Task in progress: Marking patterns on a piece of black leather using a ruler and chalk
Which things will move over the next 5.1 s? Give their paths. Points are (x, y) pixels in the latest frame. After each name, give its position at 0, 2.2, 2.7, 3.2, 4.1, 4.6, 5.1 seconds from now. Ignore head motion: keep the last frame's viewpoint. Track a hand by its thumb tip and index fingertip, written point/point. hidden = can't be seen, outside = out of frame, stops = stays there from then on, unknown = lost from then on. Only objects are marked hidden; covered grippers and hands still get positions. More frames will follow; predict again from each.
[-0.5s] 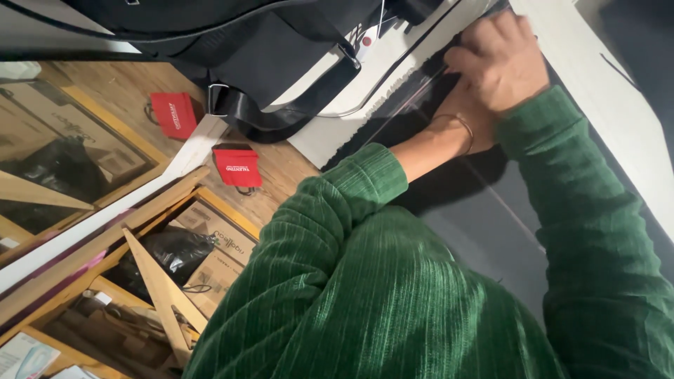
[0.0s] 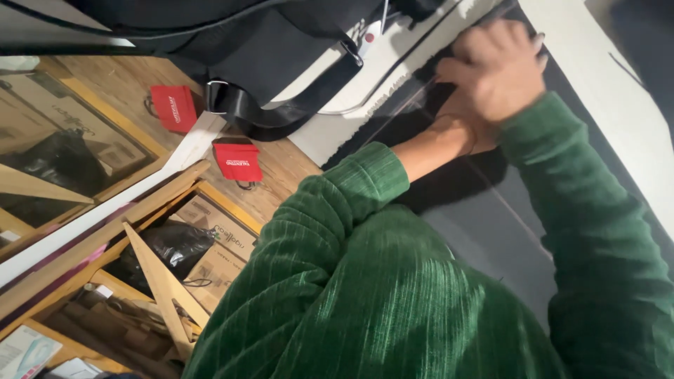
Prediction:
black leather pattern piece: (598, 147) (598, 147) (598, 147) (598, 147) (552, 167) (525, 129) outside
red tailor's chalk: hidden hidden hidden hidden (552, 270) (552, 276) (557, 294)
left hand: (523, 130)/(528, 84) (524, 119)/(543, 50) (506, 268)/(517, 255) (451, 373)/(452, 363) (501, 58)/(501, 25) unknown
right hand: (445, 64)/(446, 62) outside unknown

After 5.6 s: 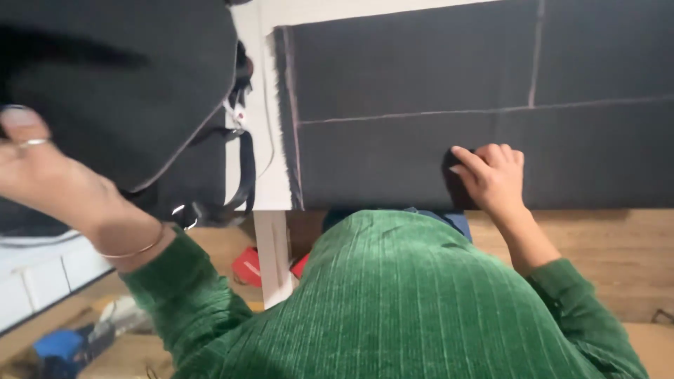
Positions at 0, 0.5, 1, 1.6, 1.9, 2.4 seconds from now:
black leather pattern piece: (121, 84) outside outside outside outside outside
left hand: (21, 108)/(2, 117) outside outside outside outside outside
right hand: (458, 164)/(459, 150) (471, 166)/(474, 153) (593, 131)/(600, 115) outside outside outside

